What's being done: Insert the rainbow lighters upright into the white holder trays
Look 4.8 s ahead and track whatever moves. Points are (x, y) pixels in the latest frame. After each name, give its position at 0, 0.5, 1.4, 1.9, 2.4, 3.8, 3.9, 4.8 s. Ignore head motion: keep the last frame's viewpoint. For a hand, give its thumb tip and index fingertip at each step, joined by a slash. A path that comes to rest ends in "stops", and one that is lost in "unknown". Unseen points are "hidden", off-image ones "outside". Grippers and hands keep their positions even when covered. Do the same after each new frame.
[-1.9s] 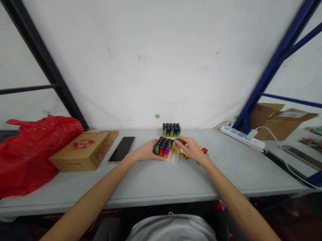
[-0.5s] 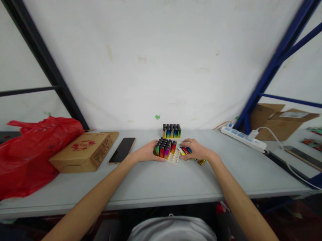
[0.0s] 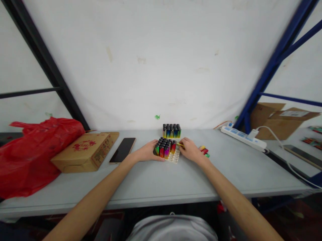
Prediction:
silver-yellow gradient lighter: (181, 145) (185, 136) (185, 141) (187, 140) (185, 140) (174, 148) stops
blue-yellow gradient lighter: (191, 153) (191, 153) (191, 153) (191, 153) (191, 153) (191, 153) (191, 153) (187, 145)
right hand: (180, 146)/(179, 146) (182, 137)/(182, 135) (184, 134)/(188, 144) (185, 133)/(188, 143) (184, 132)/(180, 141) (190, 135)/(191, 140) (192, 136)/(193, 140) unknown

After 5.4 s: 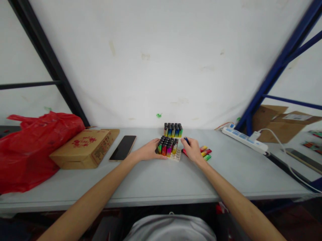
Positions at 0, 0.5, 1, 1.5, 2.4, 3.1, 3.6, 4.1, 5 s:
blue-yellow gradient lighter: (187, 141) (186, 140) (178, 148) (174, 149) stops
green-yellow gradient lighter: (207, 157) (207, 157) (207, 157) (207, 157) (207, 157) (204, 153) (196, 133) (184, 140) (183, 141)
right hand: (180, 138)/(186, 147) (181, 139)/(183, 144) (176, 148)/(183, 153) (183, 140)/(186, 148) (211, 156)/(208, 152) (210, 156)/(207, 153) (195, 127)/(194, 131) (182, 132)/(185, 143) (182, 136)/(180, 141)

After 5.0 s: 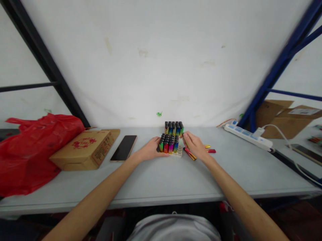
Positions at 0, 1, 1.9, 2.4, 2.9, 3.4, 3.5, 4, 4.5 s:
green-yellow gradient lighter: (184, 140) (176, 148) (175, 148) (173, 149) stops
red-yellow gradient lighter: (206, 147) (206, 147) (201, 145) (192, 137) (190, 140) (191, 140) (191, 141) (187, 140) (179, 144)
right hand: (184, 135)/(181, 140) (175, 149)/(179, 151) (201, 147)/(200, 146) (190, 138)/(189, 137) (187, 133)/(192, 144) (186, 132)/(189, 143) (187, 133)/(191, 143) (187, 132)/(181, 136) (179, 141)/(179, 139)

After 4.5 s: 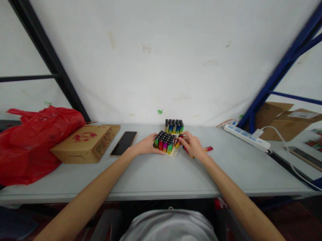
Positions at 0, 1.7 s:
pink-red-yellow gradient lighter: (189, 153) (191, 135)
right hand: (179, 139)/(179, 137) (185, 132)/(185, 138)

